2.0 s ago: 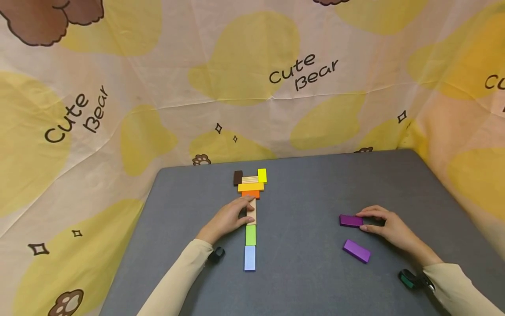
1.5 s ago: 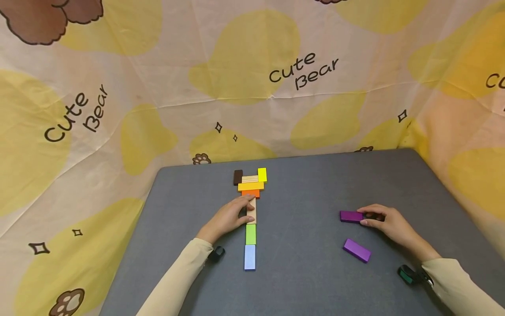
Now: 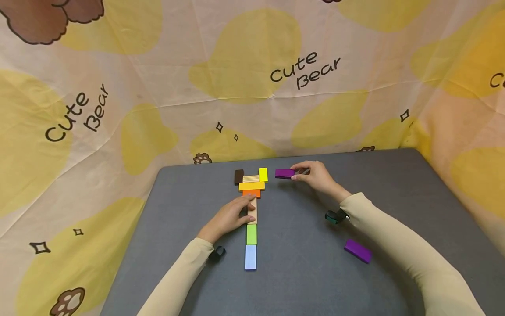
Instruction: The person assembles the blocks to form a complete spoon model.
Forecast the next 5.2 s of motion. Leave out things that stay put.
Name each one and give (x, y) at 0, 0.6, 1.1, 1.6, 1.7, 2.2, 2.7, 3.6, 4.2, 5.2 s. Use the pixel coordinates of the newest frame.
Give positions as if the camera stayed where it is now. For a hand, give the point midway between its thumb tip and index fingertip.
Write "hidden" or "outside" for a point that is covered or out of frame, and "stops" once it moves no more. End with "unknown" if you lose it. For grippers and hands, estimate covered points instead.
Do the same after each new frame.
dark purple block: (285, 174) (262, 168) (253, 167) (252, 169) stops
right hand: (287, 174) (263, 168) (254, 167) (253, 168) (253, 168) (252, 168) (251, 170) (255, 167) (233, 175) (240, 168)

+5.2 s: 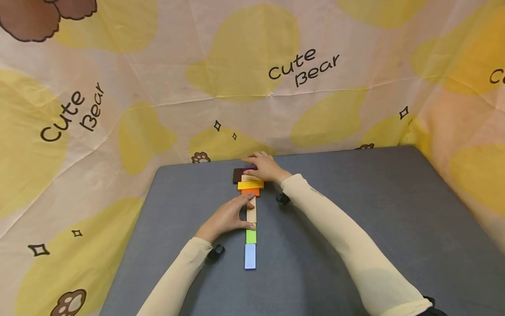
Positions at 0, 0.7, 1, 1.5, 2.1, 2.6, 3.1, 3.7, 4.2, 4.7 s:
bright violet block: (361, 249) (361, 249) (361, 249) (359, 249) (356, 244) (342, 211) (323, 197) (303, 184) (286, 172) (263, 161)
right hand: (239, 167) (300, 189) (335, 220) (349, 249) (348, 246) (333, 213) (315, 199) (302, 187) (284, 174) (261, 162)

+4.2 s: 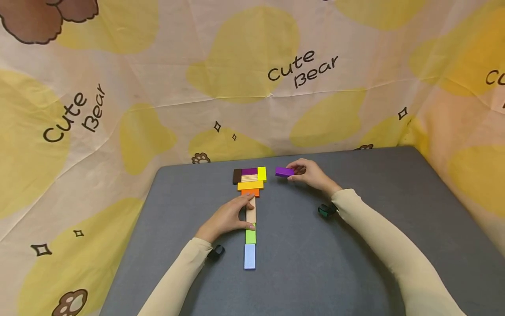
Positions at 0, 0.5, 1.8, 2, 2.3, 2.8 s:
bright violet block: (285, 172) (262, 162) (251, 163) stops
right hand: (283, 174) (261, 163) (251, 162) stops

